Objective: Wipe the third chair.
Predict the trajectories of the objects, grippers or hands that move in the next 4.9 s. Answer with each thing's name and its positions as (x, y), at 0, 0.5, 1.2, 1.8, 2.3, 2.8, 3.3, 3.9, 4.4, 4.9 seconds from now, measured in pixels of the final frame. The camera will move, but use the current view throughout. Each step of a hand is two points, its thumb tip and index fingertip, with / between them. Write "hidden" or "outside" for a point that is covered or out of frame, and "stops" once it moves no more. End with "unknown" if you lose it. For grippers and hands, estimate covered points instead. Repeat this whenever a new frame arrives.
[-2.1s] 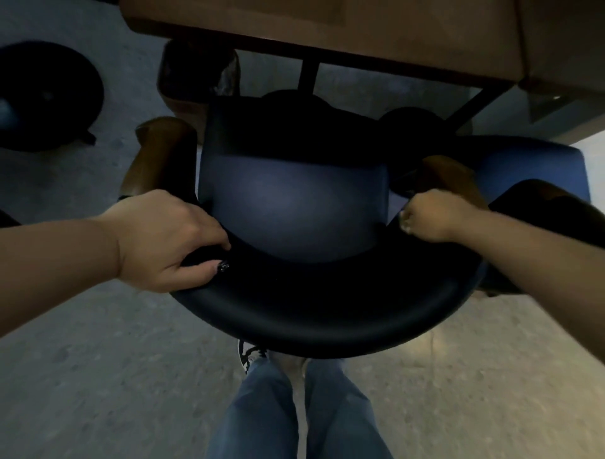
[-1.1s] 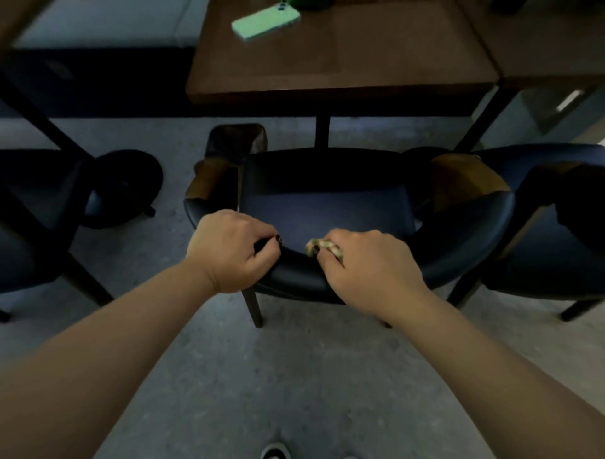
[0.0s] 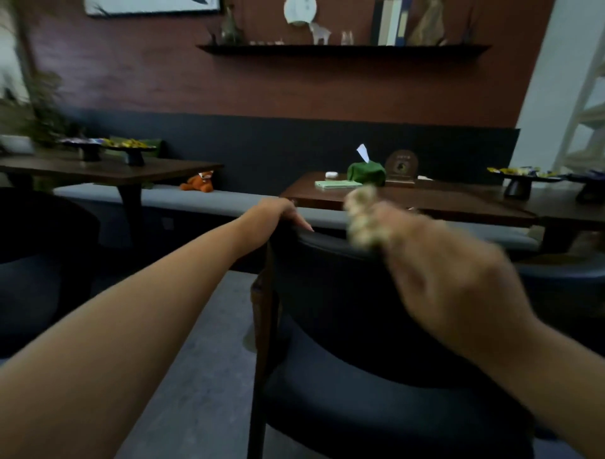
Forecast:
checkered cleaning cloth: (365, 218) (308, 291) (264, 275) (278, 259) (313, 344) (343, 356) (349, 328) (541, 300) outside (568, 320)
left hand: (299, 216)/(307, 242) (281, 206)/(297, 227) (281, 204)/(302, 229) (301, 206)/(304, 233) (313, 216)/(295, 236) (353, 219)/(327, 242) (354, 222)/(332, 249) (571, 241)/(545, 270) unknown
right hand: (388, 238)/(372, 210) (300, 333)/(282, 310) (272, 291)/(268, 271) (301, 276)/(290, 256) (337, 363)/(326, 349) (370, 378)/(354, 364) (374, 349)/(355, 331) (539, 329)/(566, 297) (604, 299)/(604, 262) (579, 322)/(562, 306)

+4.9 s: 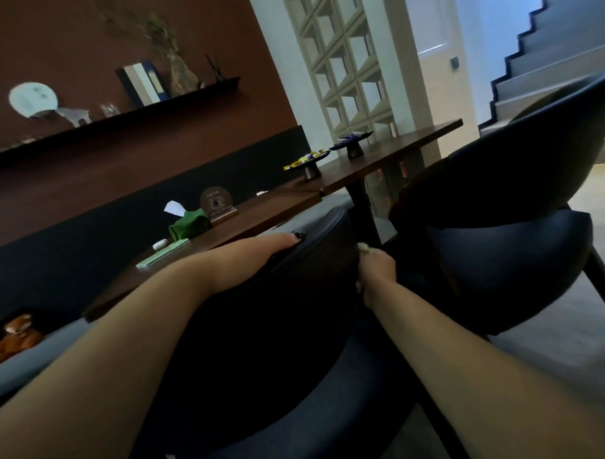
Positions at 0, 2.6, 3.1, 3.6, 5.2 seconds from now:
checkered cleaning cloth: (362, 260) hidden (333, 375) (309, 398) (273, 355)
left hand: (295, 237)/(298, 264) (295, 231)/(299, 239) (222, 278)/(235, 282) (151, 310)/(151, 361) (171, 310)/(177, 340)

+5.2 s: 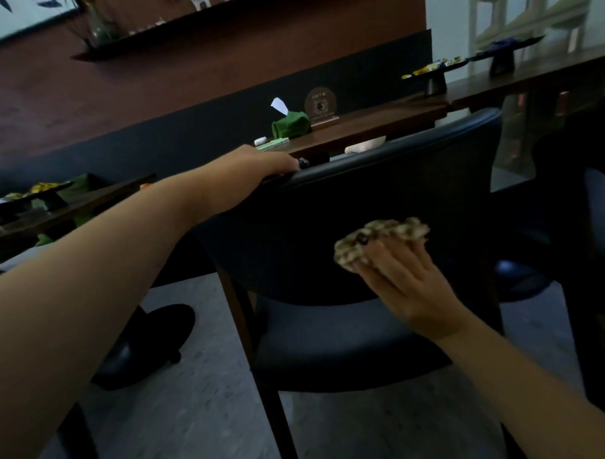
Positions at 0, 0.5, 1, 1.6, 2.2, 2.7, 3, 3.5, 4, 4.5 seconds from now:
checkered cleaning cloth: (378, 238) (472, 219) (242, 331) (266, 271) (323, 191) (233, 184) (266, 290) (269, 346) (299, 360) (476, 312)
left hand: (301, 166)/(300, 195) (290, 172)/(295, 198) (303, 167)/(302, 192) (299, 154)/(295, 183) (271, 135)/(281, 187) (177, 191)/(203, 184) (177, 297)/(186, 277) (219, 383)/(226, 376) (263, 376)/(270, 373) (281, 375)/(291, 369)
right hand: (371, 266)/(353, 243) (448, 246)/(481, 208) (254, 322)/(243, 302) (284, 302)/(272, 294) (327, 242)/(295, 230) (226, 238)/(209, 226) (269, 330)/(252, 322) (254, 378)/(252, 375) (307, 395)/(288, 388) (483, 327)/(474, 303)

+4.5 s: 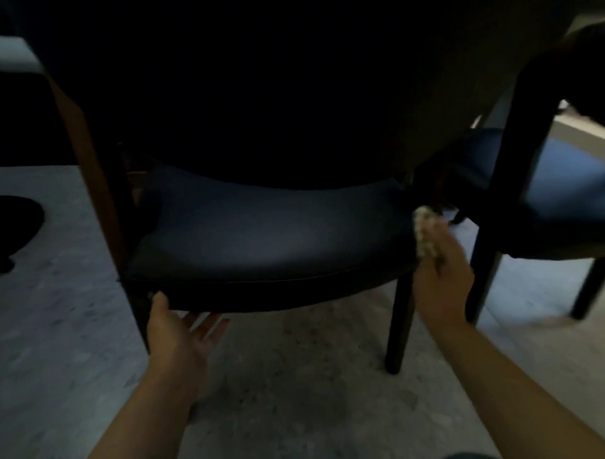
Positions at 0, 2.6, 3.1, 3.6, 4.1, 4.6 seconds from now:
checkered cleaning cloth: (424, 233) hidden (451, 178) (389, 216) (143, 238) (119, 212)
left hand: (169, 290)/(186, 283) (226, 265)/(231, 273) (232, 274)/(242, 280) (219, 273)/(232, 281) (122, 299)/(164, 289) (91, 311)/(146, 297)

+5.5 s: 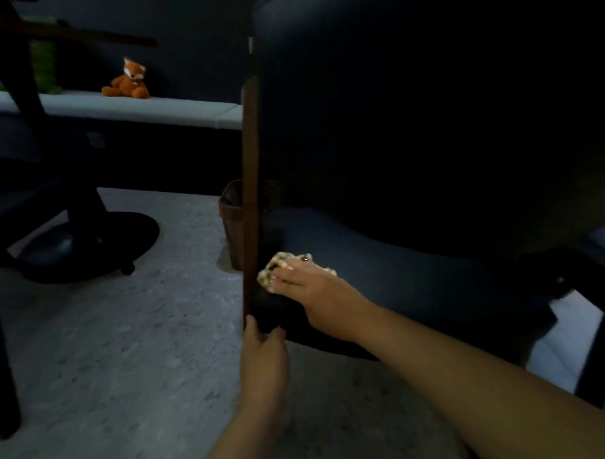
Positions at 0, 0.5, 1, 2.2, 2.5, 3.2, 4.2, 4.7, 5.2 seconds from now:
checkered cleaning cloth: (285, 267) (499, 296) (556, 280) (559, 258) outside outside (573, 87) hidden hidden
black padded chair with wooden arms: (416, 237) (416, 237) (416, 237) (416, 237) (416, 237) (416, 237) (416, 237) (394, 273) (401, 292)
left hand: (278, 328)/(260, 305) (457, 340)/(443, 292) (490, 338)/(478, 280) (487, 337)/(479, 279) (531, 318)/(535, 266) outside (481, 128)/(423, 72) (437, 268)/(398, 297) (449, 271)/(423, 306)
right hand: (301, 289)/(269, 275) (519, 334)/(494, 302) (547, 275)/(539, 275) (539, 279)/(527, 273) outside outside (591, 75)/(570, 94) (491, 245)/(486, 266) (496, 248)/(483, 271)

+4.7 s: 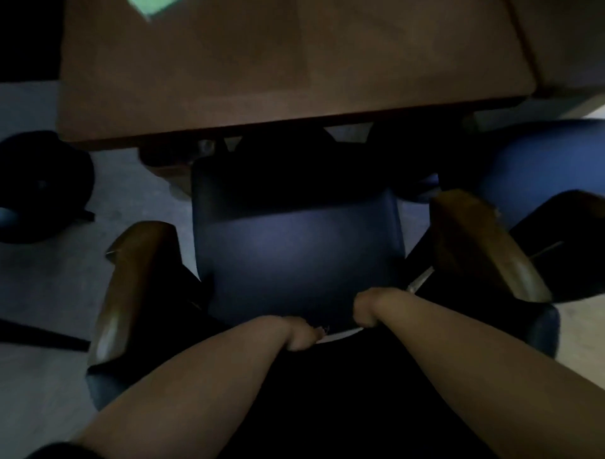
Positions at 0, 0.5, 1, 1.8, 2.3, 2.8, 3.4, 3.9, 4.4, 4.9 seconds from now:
checkered cleaning cloth: hidden hidden hidden (362, 383) (483, 311) (409, 322) (397, 236) (411, 355) (396, 233) (368, 234)
black padded chair with wooden arms: (302, 298) (307, 310) (311, 370) (290, 341) stops
left hand: (320, 329)/(301, 325) (319, 348)/(306, 354) (332, 451)/(321, 451) (329, 428)/(313, 451) (392, 296)/(387, 263) (385, 284)/(387, 253) (381, 285)/(388, 252) (381, 284)/(387, 253) (383, 287)/(384, 257) (257, 256)/(265, 227)
right hand: (358, 314)/(360, 307) (356, 324)/(354, 316) (371, 431)/(370, 407) (365, 364)/(354, 359) (497, 294)/(488, 286) (412, 312)/(404, 310) (401, 232)/(395, 219) (403, 332)/(404, 333) (401, 231)/(392, 222) (372, 242)/(363, 229)

